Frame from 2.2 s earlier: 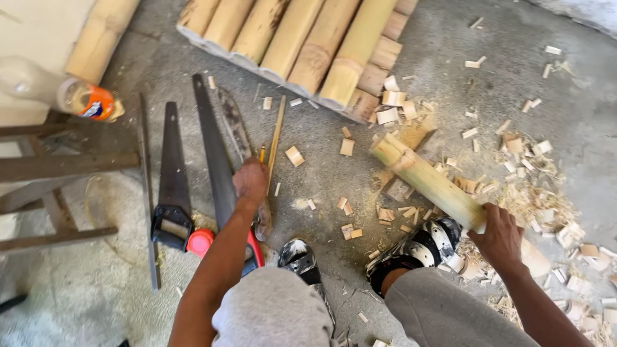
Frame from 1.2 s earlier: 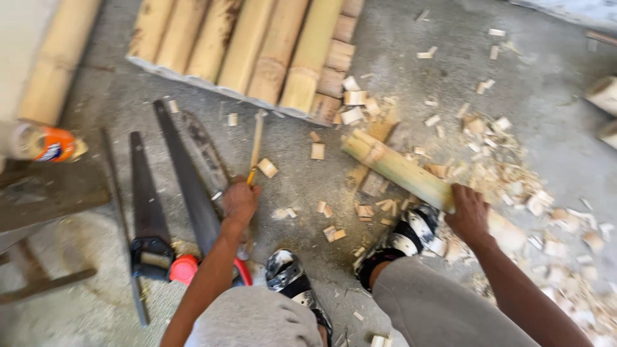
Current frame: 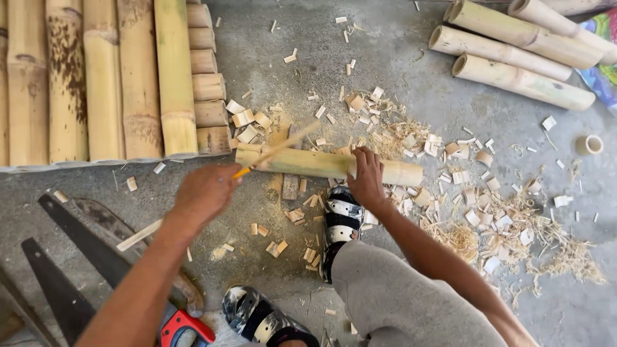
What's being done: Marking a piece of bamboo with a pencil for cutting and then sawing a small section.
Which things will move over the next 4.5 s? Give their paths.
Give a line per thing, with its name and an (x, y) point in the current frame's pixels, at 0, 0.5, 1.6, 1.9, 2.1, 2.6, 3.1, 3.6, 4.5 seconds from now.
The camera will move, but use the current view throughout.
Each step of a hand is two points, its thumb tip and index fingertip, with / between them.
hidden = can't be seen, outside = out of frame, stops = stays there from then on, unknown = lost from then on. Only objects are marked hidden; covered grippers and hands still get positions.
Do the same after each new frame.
pale green-yellow bamboo tube: (330, 166) (316, 171) (316, 170) (318, 173) (319, 176) (321, 176) (317, 175) stops
yellow pencil: (239, 174) (281, 166) (285, 165) (282, 167) (280, 169) (278, 168) (278, 168) (281, 172) (281, 173)
thin bamboo strip: (224, 182) (309, 163) (312, 165) (311, 169) stops
left hand: (242, 180)/(240, 180) (274, 170)/(274, 169) (279, 168)/(280, 159) (267, 178)/(268, 162) (270, 180)/(270, 163) (269, 177)/(269, 162) (270, 177)/(276, 163) (276, 178)/(279, 166) (275, 177)/(279, 165)
right hand: (349, 175)/(354, 151) (350, 172)/(350, 168) (342, 173)/(341, 169) (335, 178)/(336, 172) (334, 177)/(335, 171) (336, 178)/(335, 171) (326, 176)/(327, 171) stops

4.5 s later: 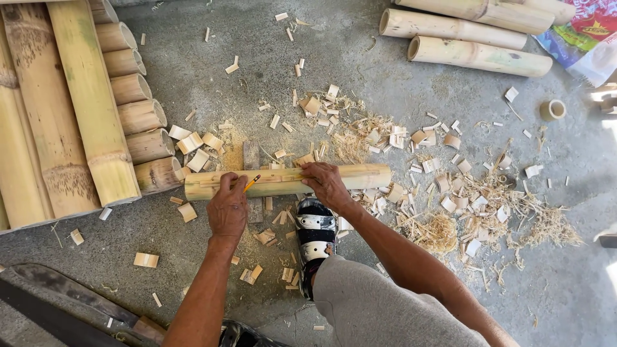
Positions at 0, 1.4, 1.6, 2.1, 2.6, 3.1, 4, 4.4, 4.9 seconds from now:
pale green-yellow bamboo tube: (288, 181) (290, 182) (290, 182) (290, 183) (278, 190) (282, 191) (277, 191) (283, 191) (284, 176)
yellow pencil: (249, 186) (166, 216) (165, 218) (167, 213) (323, 163) (377, 161) (381, 162) (320, 184) (236, 189)
thin bamboo strip: (283, 176) (288, 174) (287, 175) (288, 176) (269, 186) (265, 191) (261, 191) (270, 188) (256, 188)
left hand: (244, 192)/(245, 178) (176, 200)/(174, 197) (175, 201)/(176, 200) (178, 200)/(184, 205) (336, 169)/(335, 170) (380, 169)/(373, 170) (378, 173)/(371, 174) (327, 177)/(325, 170) (251, 214)/(247, 197)
right hand: (303, 181)/(301, 177) (293, 183)/(291, 177) (292, 182)/(291, 176) (292, 184)/(291, 178) (290, 189)/(288, 184) (289, 192)/(290, 188) (284, 191)/(285, 187) (288, 195)/(289, 186) (295, 179)/(297, 173)

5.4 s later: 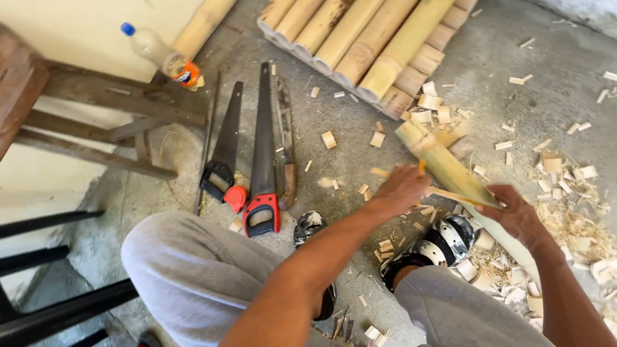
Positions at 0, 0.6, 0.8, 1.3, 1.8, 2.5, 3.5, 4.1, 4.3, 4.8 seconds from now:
pale green-yellow bamboo tube: (479, 202) (487, 209) (514, 232) (519, 268) (531, 276) stops
yellow pencil: (421, 171) (300, 193) (293, 189) (361, 171) (441, 171) (448, 170) (453, 169) (442, 170) stops
thin bamboo strip: (436, 192) (332, 156) (315, 141) (285, 145) stops
left hand: (421, 193)/(422, 190) (308, 190)/(304, 188) (298, 183)/(296, 183) (372, 168)/(375, 175) (454, 172)/(456, 173) (466, 184)/(465, 183) (469, 188)/(466, 188) (462, 187)/(460, 186) stops
right hand: (481, 207)/(489, 188) (476, 230)/(495, 201) (498, 253)/(519, 222) (511, 289)/(525, 257) (501, 273)/(506, 246) (501, 267)/(513, 239) (496, 267)/(510, 238) (486, 257)/(509, 229) (481, 258)/(500, 224) (485, 261)/(496, 227)

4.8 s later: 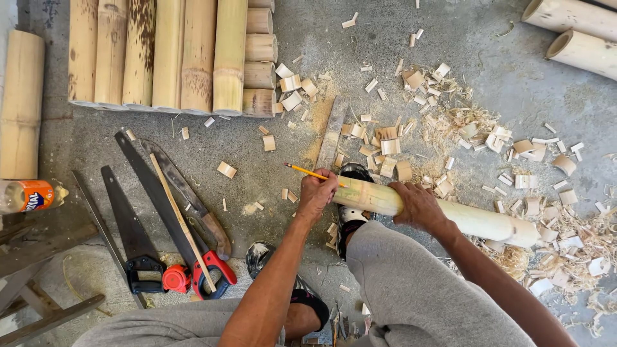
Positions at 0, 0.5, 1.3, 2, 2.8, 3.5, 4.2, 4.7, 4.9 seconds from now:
pale green-yellow bamboo tube: (435, 212) (436, 209) (433, 213) (435, 213) (437, 210) (436, 205) (438, 207) (442, 204) (483, 144)
yellow pencil: (314, 174) (309, 186) (311, 189) (312, 175) (314, 178) (310, 189) (311, 188) (284, 205) (275, 203)
left hand: (337, 181)/(336, 181) (331, 189)/(329, 191) (331, 194)/(331, 196) (336, 181)/(334, 181) (336, 182)/(334, 182) (330, 194)/(329, 195) (333, 191)/(332, 191) (305, 203)/(305, 203) (295, 194)/(297, 190)
right hand: (397, 222)/(389, 188) (384, 215)/(392, 183) (385, 221)/(384, 187) (386, 219)/(384, 190) (379, 220)/(381, 184) (379, 215)/(377, 178) (378, 219)/(378, 186) (425, 218)/(422, 189) (460, 168)/(493, 135)

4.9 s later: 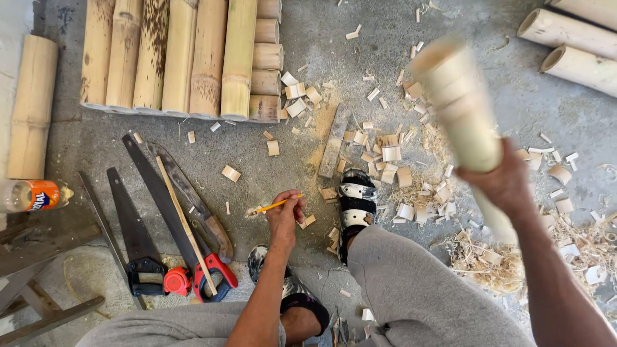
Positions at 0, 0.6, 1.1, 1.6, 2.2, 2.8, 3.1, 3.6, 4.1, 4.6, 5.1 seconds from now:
pale green-yellow bamboo tube: (476, 149) (442, 227) (436, 227) (434, 222) (433, 221) (436, 222) (437, 220) (437, 215) (433, 222) (433, 220) (435, 206)
yellow pencil: (276, 204) (327, 196) (312, 179) (325, 176) (326, 175) (315, 185) (321, 180) (319, 189) (316, 183) (315, 182) (312, 194)
left hand: (295, 197)/(297, 192) (344, 189)/(343, 176) (327, 174)/(333, 173) (343, 181)/(343, 180) (345, 182)/(346, 180) (338, 191)/(338, 190) (341, 186)/(340, 184) (338, 195)/(337, 192) (337, 187)/(337, 185) (337, 187)/(336, 186) (332, 199)/(332, 198)
right hand: (454, 172)/(485, 141) (453, 213)/(438, 216) (391, 226)/(394, 196) (392, 220)/(392, 195) (389, 224)/(391, 193) (380, 223)/(384, 192) (378, 225)/(382, 194) (383, 220)/(381, 187) (374, 221)/(376, 195) (376, 224)/(375, 196) (380, 214)/(384, 182)

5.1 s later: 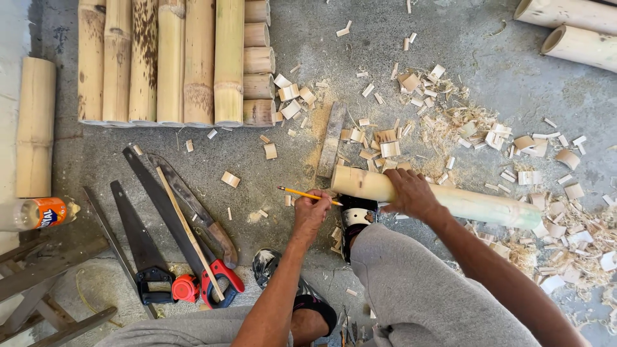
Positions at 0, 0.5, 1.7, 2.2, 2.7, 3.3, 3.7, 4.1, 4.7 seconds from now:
pale green-yellow bamboo tube: (437, 199) (434, 208) (431, 212) (432, 210) (434, 207) (448, 163) (461, 134) (438, 168) (370, 200)
yellow pencil: (309, 196) (311, 182) (309, 185) (308, 203) (327, 183) (360, 236) (254, 292) (244, 318) (272, 326)
left hand: (330, 199)/(330, 198) (331, 185)/(330, 183) (330, 187)/(329, 187) (326, 203)/(326, 205) (335, 187)/(332, 196) (374, 249)/(383, 251) (275, 300)/(293, 311) (264, 328)/(285, 332) (275, 321)/(303, 325)
right hand: (381, 211)/(383, 177) (385, 219)/(379, 190) (371, 223)/(376, 188) (380, 221)/(376, 188) (397, 220)/(416, 205) (432, 165)/(416, 156) (453, 141)/(442, 123) (429, 185)/(430, 145) (365, 206)/(372, 189)

